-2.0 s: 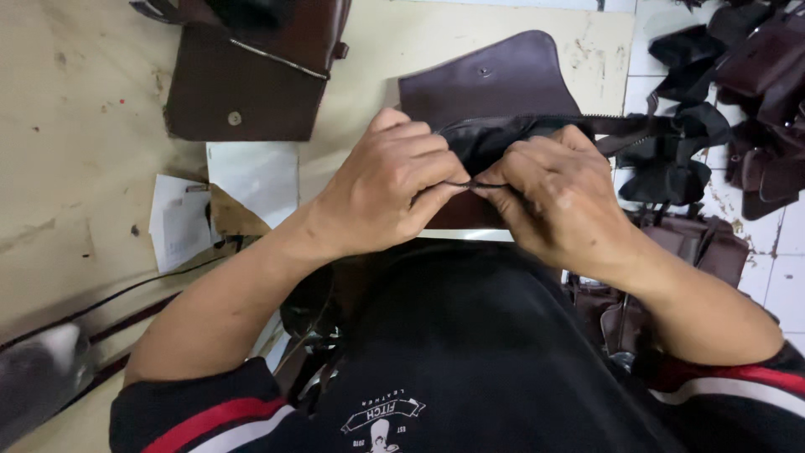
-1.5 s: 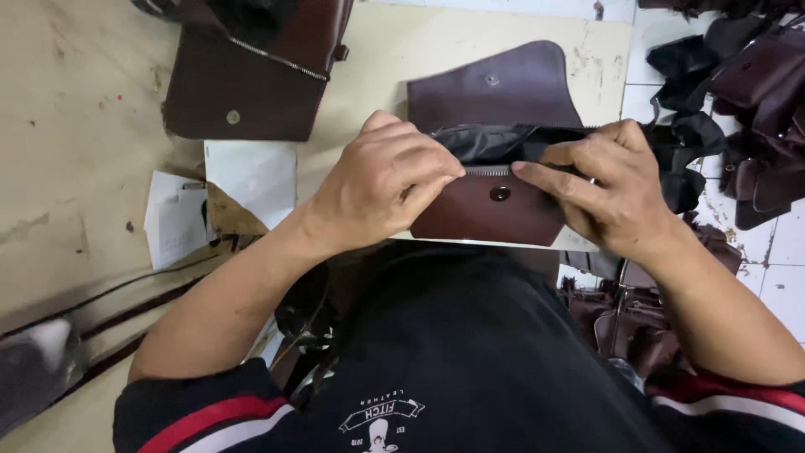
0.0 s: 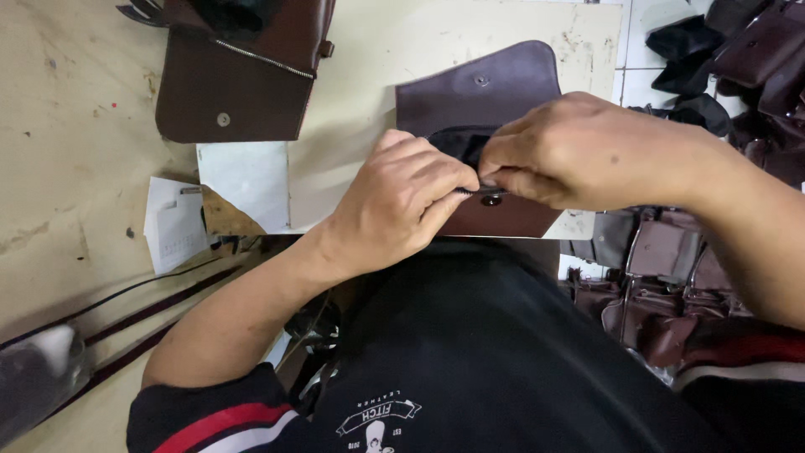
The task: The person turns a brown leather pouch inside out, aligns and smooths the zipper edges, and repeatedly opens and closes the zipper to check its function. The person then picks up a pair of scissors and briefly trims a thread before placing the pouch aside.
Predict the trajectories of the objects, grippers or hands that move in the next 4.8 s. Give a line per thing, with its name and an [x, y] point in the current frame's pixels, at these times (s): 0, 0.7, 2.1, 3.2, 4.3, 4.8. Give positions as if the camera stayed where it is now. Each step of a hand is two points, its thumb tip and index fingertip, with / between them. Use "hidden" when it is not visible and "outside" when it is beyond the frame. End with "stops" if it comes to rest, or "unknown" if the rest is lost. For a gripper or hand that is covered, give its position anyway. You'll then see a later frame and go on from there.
brown leather zip pouch with flap: [481, 146] [483, 139] [482, 146] [486, 149] [484, 158] [473, 165]
left hand: [470, 189]/[472, 187] [469, 185]/[467, 185] [469, 176]/[480, 177] [466, 190]/[474, 195] [442, 189]/[447, 190] [427, 179]/[427, 182]
right hand: [500, 193]/[497, 188] [524, 187]/[516, 171] [548, 176]/[518, 169] [559, 182]/[555, 177] [562, 196]/[539, 183] [554, 187]/[541, 182]

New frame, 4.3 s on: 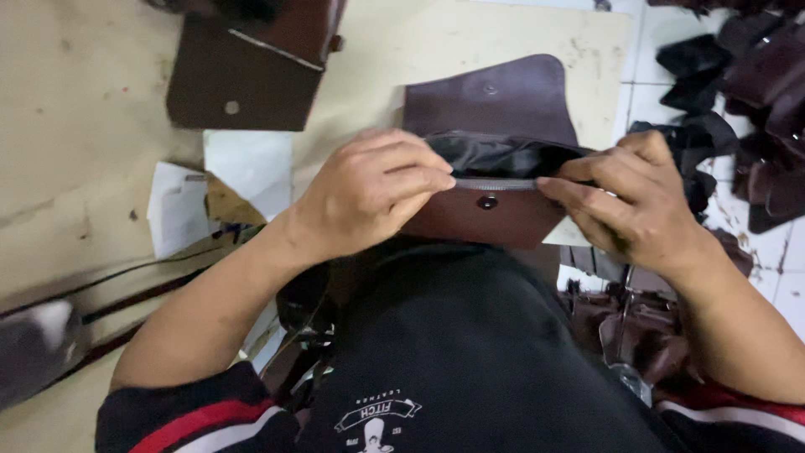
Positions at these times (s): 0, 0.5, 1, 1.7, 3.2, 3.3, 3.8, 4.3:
brown leather zip pouch with flap: [488, 154] [477, 161] [456, 164] [487, 158] [502, 135] [508, 123] [475, 165] [478, 215]
left hand: [444, 182]/[449, 183] [431, 172]/[430, 174] [424, 188]/[420, 162] [434, 175]/[416, 183] [425, 153]/[416, 172] [412, 141]/[412, 172] [424, 191]/[400, 144] [466, 129]/[502, 111]
right hand: [563, 196]/[541, 182] [556, 186]/[543, 181] [447, 177]/[447, 175] [554, 198]/[566, 190] [556, 181]/[552, 191] [565, 179]/[554, 187] [415, 281]/[445, 228] [521, 193]/[500, 160]

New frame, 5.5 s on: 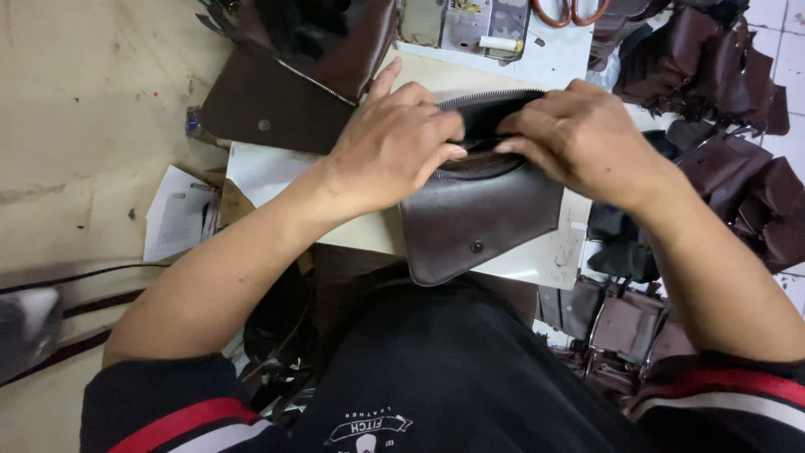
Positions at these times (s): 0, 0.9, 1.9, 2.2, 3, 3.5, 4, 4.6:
brown leather zip pouch with flap: [481, 179] [479, 228] [485, 221] [485, 214] [493, 233] stops
left hand: [460, 157]/[446, 146] [428, 190]/[428, 168] [430, 169]/[443, 166] [478, 197]/[483, 183] [487, 197]/[496, 190] [501, 203]/[497, 197] [494, 200]/[490, 193] [494, 202]/[486, 194]
right hand: [498, 155]/[504, 130] [512, 189]/[512, 178] [546, 190]/[533, 160] [557, 194]/[543, 179] [578, 211]/[551, 190] [555, 210]/[541, 197] [554, 214]/[546, 202] [554, 219]/[548, 205]

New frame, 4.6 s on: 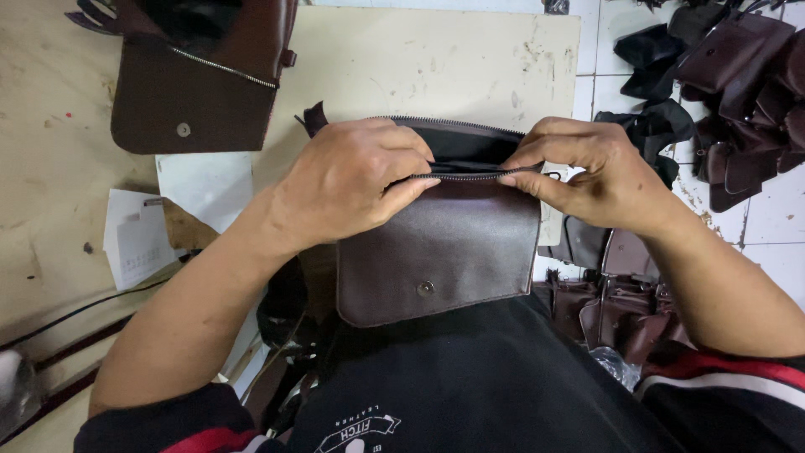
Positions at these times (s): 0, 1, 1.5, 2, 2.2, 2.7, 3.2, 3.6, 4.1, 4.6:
brown leather zip pouch with flap: [438, 216] [435, 216] [435, 212] [432, 210] [436, 212] [440, 220] [421, 234] [421, 231] [433, 217] [445, 220]
left hand: [436, 182]/[427, 172] [432, 184]/[424, 178] [430, 183]/[418, 179] [417, 190]/[407, 179] [396, 179]/[393, 167] [379, 179]/[380, 184] [361, 226]/[385, 221] [374, 227]/[387, 223] [381, 200]/[365, 194] [374, 185]/[373, 168]
right hand: [508, 189]/[500, 174] [498, 192]/[487, 174] [473, 186]/[469, 176] [468, 187]/[462, 168] [470, 181]/[472, 169] [480, 189]/[479, 180] [401, 204]/[391, 207] [403, 204]/[392, 186] [464, 220]/[453, 180] [472, 176]/[469, 158]

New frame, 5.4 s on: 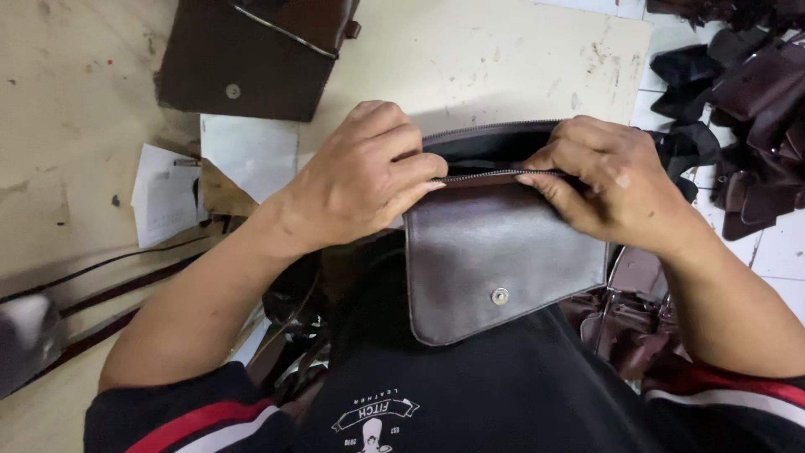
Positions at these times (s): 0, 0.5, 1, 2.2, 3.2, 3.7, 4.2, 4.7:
brown leather zip pouch with flap: [506, 224] [499, 219] [497, 220] [499, 218] [490, 225] [487, 226] [488, 229] [487, 222]
left hand: [440, 183]/[436, 170] [443, 188]/[442, 161] [441, 184]/[439, 164] [440, 189]/[440, 170] [435, 208]/[434, 218] [430, 244]/[445, 252] [443, 235]/[440, 247] [423, 210]/[428, 227]
right hand: [520, 179]/[526, 169] [525, 180]/[525, 169] [524, 183]/[526, 169] [528, 191]/[529, 179] [486, 221]/[486, 220] [520, 228]/[521, 235] [485, 247]/[491, 231] [461, 203]/[459, 192]

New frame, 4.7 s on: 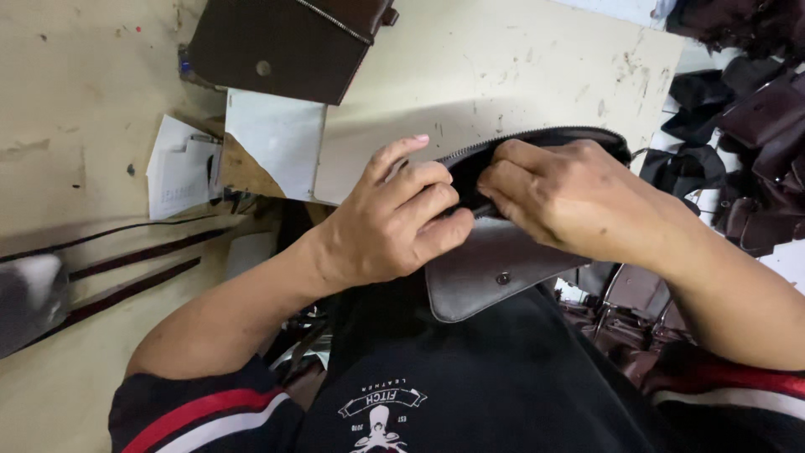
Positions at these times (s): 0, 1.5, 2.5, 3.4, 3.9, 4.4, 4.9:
brown leather zip pouch with flap: [518, 216] [515, 179] [508, 153] [503, 154] [503, 159] [504, 199] [509, 222]
left hand: [458, 198]/[461, 216] [460, 122]/[464, 115] [453, 90]/[451, 90] [456, 87]/[445, 91] [466, 96]/[460, 93] [454, 151]/[457, 134] [451, 169]/[446, 159]
right hand: [491, 197]/[489, 187] [561, 126]/[557, 112] [503, 113]/[496, 98] [520, 93]/[513, 83] [503, 100]/[504, 92] [544, 162]/[537, 128] [557, 190]/[549, 167]

